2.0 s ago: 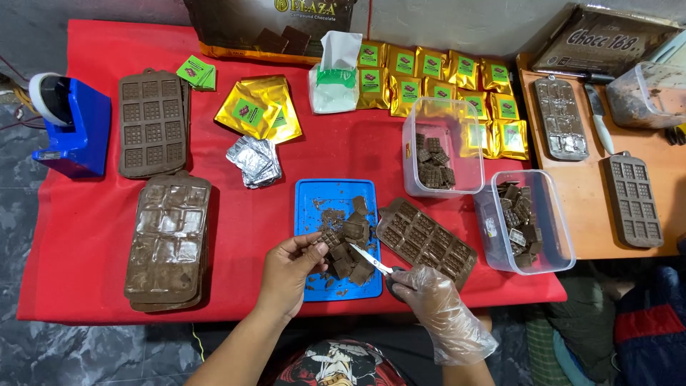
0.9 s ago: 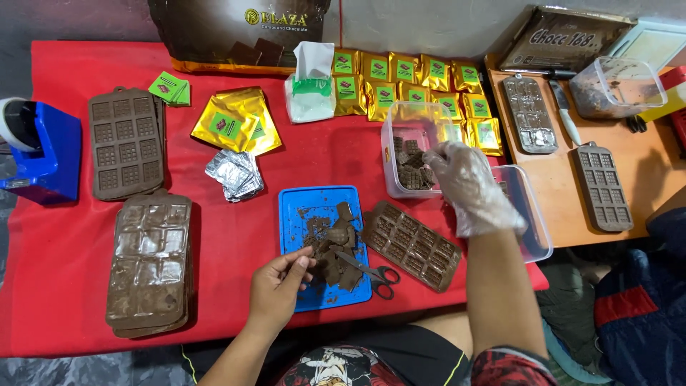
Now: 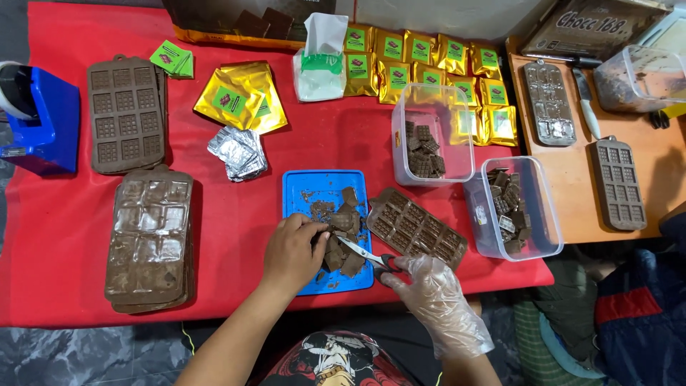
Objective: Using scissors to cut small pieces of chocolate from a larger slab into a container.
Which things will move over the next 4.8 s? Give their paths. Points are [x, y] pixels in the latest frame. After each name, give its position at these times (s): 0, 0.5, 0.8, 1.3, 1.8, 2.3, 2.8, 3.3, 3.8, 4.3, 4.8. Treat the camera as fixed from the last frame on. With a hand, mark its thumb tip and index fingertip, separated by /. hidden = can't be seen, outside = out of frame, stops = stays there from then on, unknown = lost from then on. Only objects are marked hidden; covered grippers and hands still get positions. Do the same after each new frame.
black-handled scissors: [374, 258] [373, 260] [373, 260] [373, 259] [374, 262] [376, 268] [372, 284] [354, 291] [347, 288] stops
left hand: [326, 234]/[324, 224] [311, 231]/[312, 229] [307, 233]/[307, 230] [323, 252]/[321, 236] [325, 265]/[336, 253] [322, 259]/[327, 248] [312, 249]/[309, 253] [311, 248]/[317, 246] [321, 249]/[325, 247] stops
right hand: [385, 278]/[401, 262] [383, 277]/[397, 259] [384, 276]/[399, 253] [385, 275]/[400, 250] [385, 277]/[398, 265] [390, 284]/[398, 280] [373, 310]/[377, 305] [349, 319]/[357, 310] [350, 316]/[345, 314] [342, 311]/[351, 314] [339, 311]/[349, 315]

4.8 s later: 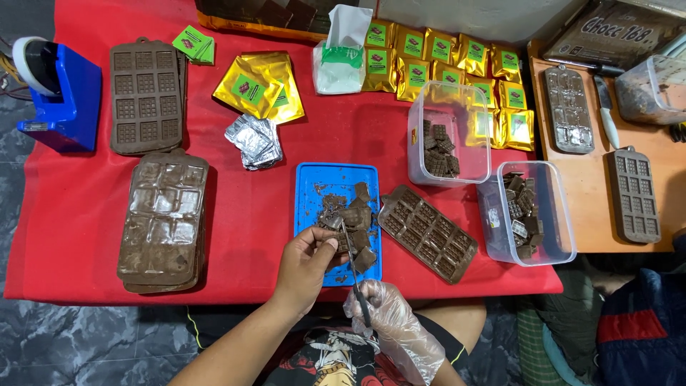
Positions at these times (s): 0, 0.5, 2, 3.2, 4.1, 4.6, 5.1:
left hand: [335, 241]/[338, 240] [336, 242]/[339, 243] [345, 245]/[346, 221] [345, 249]/[342, 223] [337, 240]/[344, 223] [336, 239]/[332, 221] [335, 240]/[329, 222]
right hand: [346, 303]/[356, 308] [352, 301]/[356, 308] [363, 300]/[354, 306] [352, 304]/[361, 308] [356, 304]/[356, 305] [353, 302]/[356, 305] [349, 304]/[364, 309]

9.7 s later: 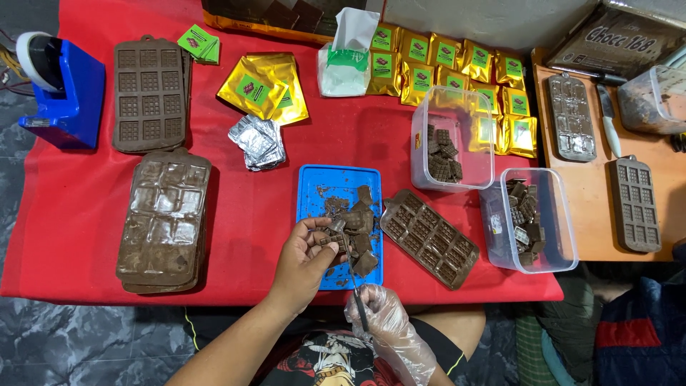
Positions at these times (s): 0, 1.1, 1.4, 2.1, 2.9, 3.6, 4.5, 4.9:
black-handled scissors: [355, 286] [383, 255] [381, 258] [381, 257] [381, 257] [383, 259] [388, 263] [379, 258]
small chocolate square: [337, 241] [328, 235] [332, 238] [389, 238] hidden hidden hidden hidden
left hand: [335, 245]/[330, 224] [328, 243]/[321, 233] [325, 239]/[326, 230] [342, 249]/[347, 244] [334, 242]/[336, 233] [369, 285]/[358, 262] [365, 276]/[361, 263] [358, 275]/[365, 249]
right hand: [346, 306]/[359, 315] [394, 275]/[405, 270] [389, 275]/[393, 272] [396, 240]/[404, 228] [432, 202]/[437, 198] [389, 274]/[407, 264] [399, 281]/[412, 271] [384, 280]/[401, 260]

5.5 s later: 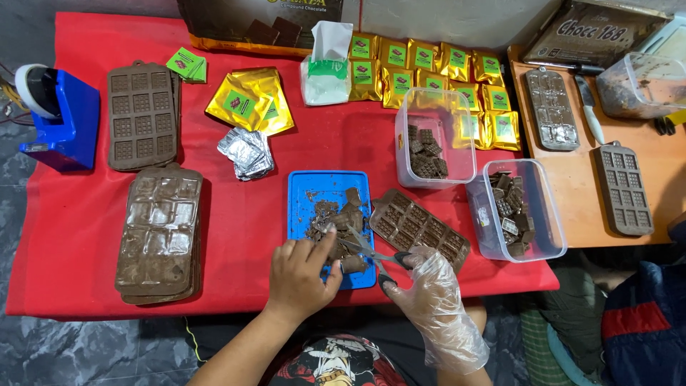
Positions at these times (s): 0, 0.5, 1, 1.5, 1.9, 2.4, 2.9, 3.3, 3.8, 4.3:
black-handled scissors: [374, 256] [379, 254] [380, 255] [378, 280] [363, 283] [362, 287] stops
left hand: [336, 262]/[332, 231] [346, 275]/[346, 257] [351, 263]/[347, 259] [326, 240]/[327, 251] [332, 237]/[335, 241] [328, 232]/[328, 243] [334, 237]/[335, 247] stops
right hand: [385, 281]/[401, 257] [389, 279]/[405, 258] [389, 280]/[404, 259] [373, 293]/[376, 297] [360, 298]/[360, 308] [360, 297]/[359, 310] [357, 291]/[351, 312] [355, 297]/[352, 312] [353, 298]/[357, 313] [355, 308]/[364, 312]

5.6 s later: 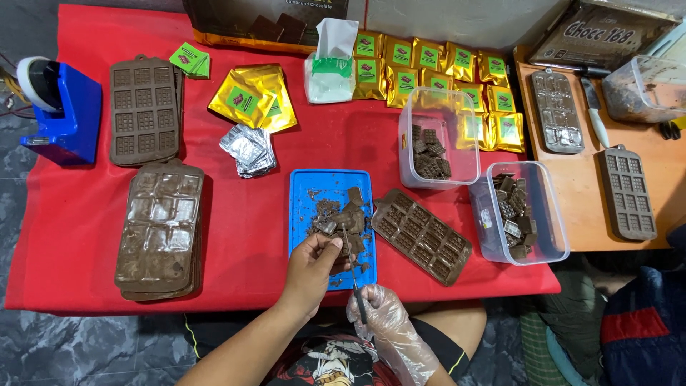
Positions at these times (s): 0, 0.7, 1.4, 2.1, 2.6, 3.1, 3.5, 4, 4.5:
left hand: [338, 241]/[338, 252] [332, 245]/[336, 221] [338, 246]/[330, 227] [337, 243]/[330, 230] [340, 249]/[330, 240] [339, 248]/[332, 242] [336, 248]/[334, 227] [340, 248]/[332, 231] [341, 249]/[332, 237]
right hand: [358, 301]/[360, 311] [364, 287]/[360, 313] [363, 304]/[357, 315] [353, 299]/[366, 315] [356, 302]/[367, 317] [360, 304]/[364, 314] [359, 298]/[360, 312] [357, 301]/[359, 315] [356, 313]/[364, 313]

